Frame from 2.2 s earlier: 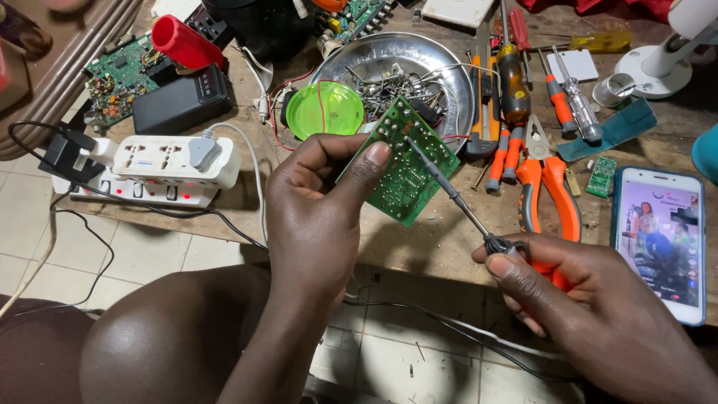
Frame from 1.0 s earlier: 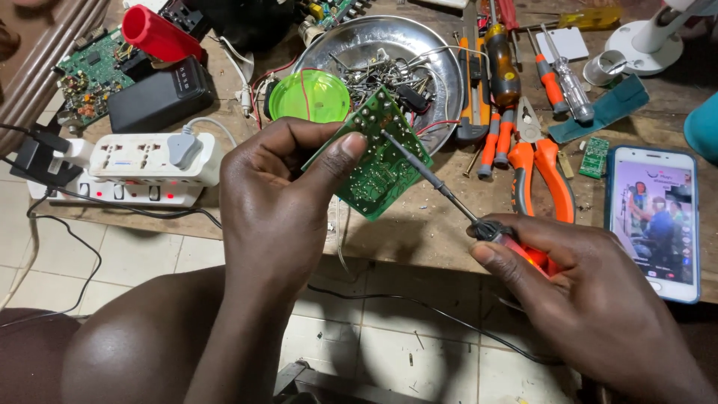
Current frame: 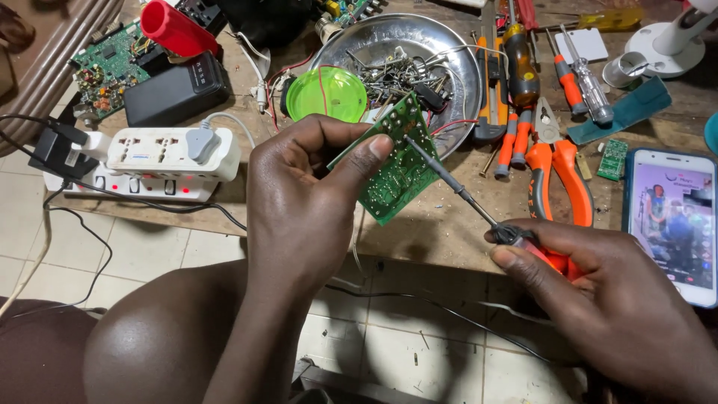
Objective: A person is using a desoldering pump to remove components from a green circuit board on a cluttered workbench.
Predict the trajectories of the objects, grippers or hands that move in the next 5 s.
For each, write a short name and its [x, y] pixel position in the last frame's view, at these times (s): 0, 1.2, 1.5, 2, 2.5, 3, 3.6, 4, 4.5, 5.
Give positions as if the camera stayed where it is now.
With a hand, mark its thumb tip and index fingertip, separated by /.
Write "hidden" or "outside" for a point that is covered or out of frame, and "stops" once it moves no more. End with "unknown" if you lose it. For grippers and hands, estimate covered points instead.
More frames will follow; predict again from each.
green circuit board: [392, 159] [402, 159] [399, 158] [399, 157] [397, 156] [399, 155] [398, 153] [400, 152] [462, 194] [525, 188]
soldering iron with red handle: [499, 229] [497, 226] [498, 223] [497, 223] [495, 224] [496, 223] [496, 222] [498, 221] [566, 185] [665, 166]
left hand: [384, 140]/[379, 139] [393, 146]/[374, 130] [387, 143]/[372, 129] [386, 141]/[374, 129] [390, 142]/[378, 130] [387, 140]/[377, 129] [388, 140]/[375, 130] [389, 140]/[375, 132] [443, 180]/[420, 161] [415, 147]/[442, 161]
right hand: [504, 259]/[482, 242] [496, 248]/[494, 281] [494, 245]/[491, 273] [494, 247]/[502, 278] [493, 247]/[511, 283] [493, 246]/[497, 276] [494, 245]/[515, 283] [495, 245]/[514, 280] [522, 223]/[528, 200] [581, 200]/[618, 195]

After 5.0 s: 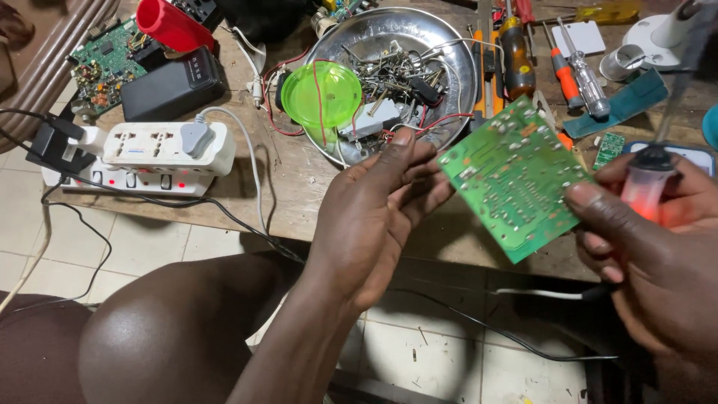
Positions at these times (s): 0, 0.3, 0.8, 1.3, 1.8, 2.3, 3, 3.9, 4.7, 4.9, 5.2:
green circuit board: [517, 180] [535, 167] [493, 194] [416, 141] [407, 137] [413, 141] [401, 136] [391, 136] [382, 134] stops
soldering iron with red handle: [655, 155] [678, 144] [615, 164] [533, 190] [517, 206] [512, 208] [502, 212] [489, 212] [492, 204] [483, 212] [490, 205]
left hand: [405, 137]/[432, 152] [395, 133]/[427, 155] [468, 175]/[471, 151] [395, 141]/[395, 119] [383, 134]/[385, 116] [394, 137]/[397, 122] [389, 137]/[394, 130] [383, 139]/[384, 133] [379, 139]/[376, 125] stops
right hand: [572, 191]/[608, 185] [595, 177]/[628, 172] [546, 197]/[573, 188] [534, 212]/[522, 203] [519, 229]/[510, 231] [514, 234]/[510, 221] [501, 235]/[485, 233] [487, 238]/[478, 211] [485, 225]/[492, 206] [479, 240]/[482, 214] [483, 226]/[491, 206]

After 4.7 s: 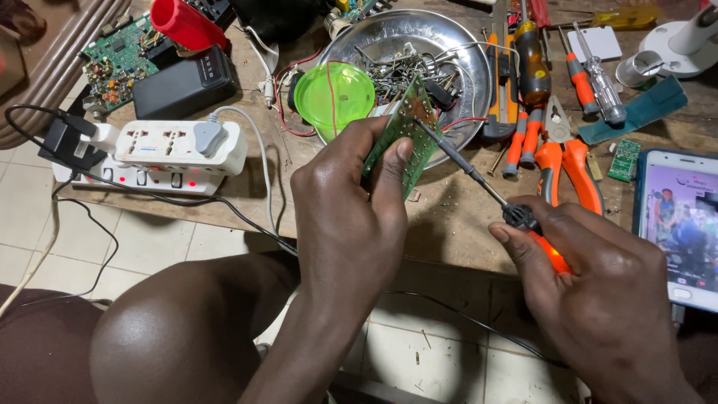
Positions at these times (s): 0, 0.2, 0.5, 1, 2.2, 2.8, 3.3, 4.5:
green circuit board: [404, 139] [406, 139] [406, 139] [409, 138] [420, 134] [415, 139] [413, 143] [409, 144]
soldering iron with red handle: [510, 211] [500, 218] [508, 212] [496, 223] [503, 229] [507, 229] [509, 226] [512, 218]
right hand: [502, 232]/[510, 213] [496, 247]/[498, 220] [500, 232]/[509, 213] [491, 248]/[480, 234] [502, 252]/[473, 267] [507, 252]/[477, 253] [506, 248]/[484, 262] [512, 246]/[514, 217]

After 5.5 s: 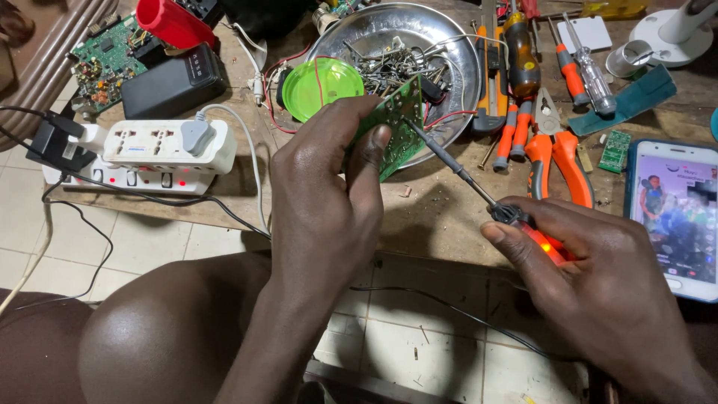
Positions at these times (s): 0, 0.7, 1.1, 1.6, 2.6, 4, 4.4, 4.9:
green circuit board: [393, 130] [394, 129] [393, 132] [393, 136] [397, 140] [392, 145] [391, 148] [385, 150]
soldering iron with red handle: [498, 209] [496, 209] [499, 210] [496, 215] [498, 210] [493, 218] [496, 229] [495, 225]
left hand: [374, 133]/[384, 110] [373, 130]/[384, 113] [375, 130]/[384, 120] [375, 134]/[381, 118] [380, 138]/[379, 121] [387, 153]/[383, 107] [393, 152]/[393, 113] [387, 156]/[387, 118]
right hand: [494, 237]/[500, 206] [493, 237]/[500, 207] [496, 236]/[496, 220] [492, 239]/[483, 227] [495, 233]/[498, 248] [492, 238]/[484, 261] [490, 247]/[519, 304] [495, 246]/[475, 245]

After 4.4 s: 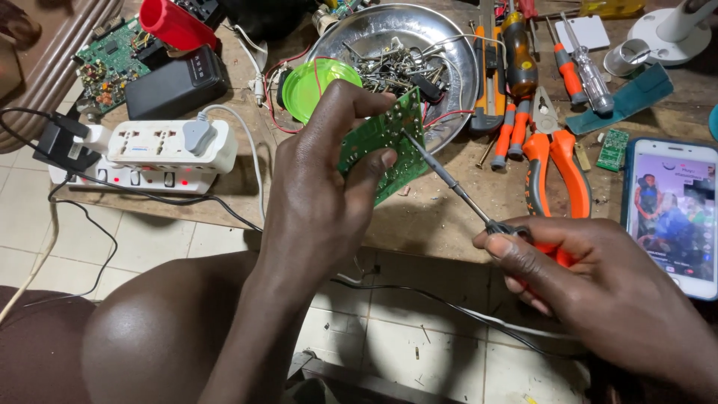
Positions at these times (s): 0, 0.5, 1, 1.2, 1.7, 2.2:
soldering iron with red handle: [492, 227] [491, 223] [491, 230] [493, 232] [496, 223] [504, 217]
left hand: [388, 151]/[387, 112] [382, 154]/[381, 116] [387, 152]/[384, 114] [387, 152]/[384, 114] [391, 147]/[382, 105] [381, 143]/[378, 90]
right hand: [486, 244]/[515, 300] [491, 243]/[471, 242] [489, 248]/[484, 285] [499, 250]/[469, 265] [490, 242]/[513, 299] [501, 245]/[478, 247]

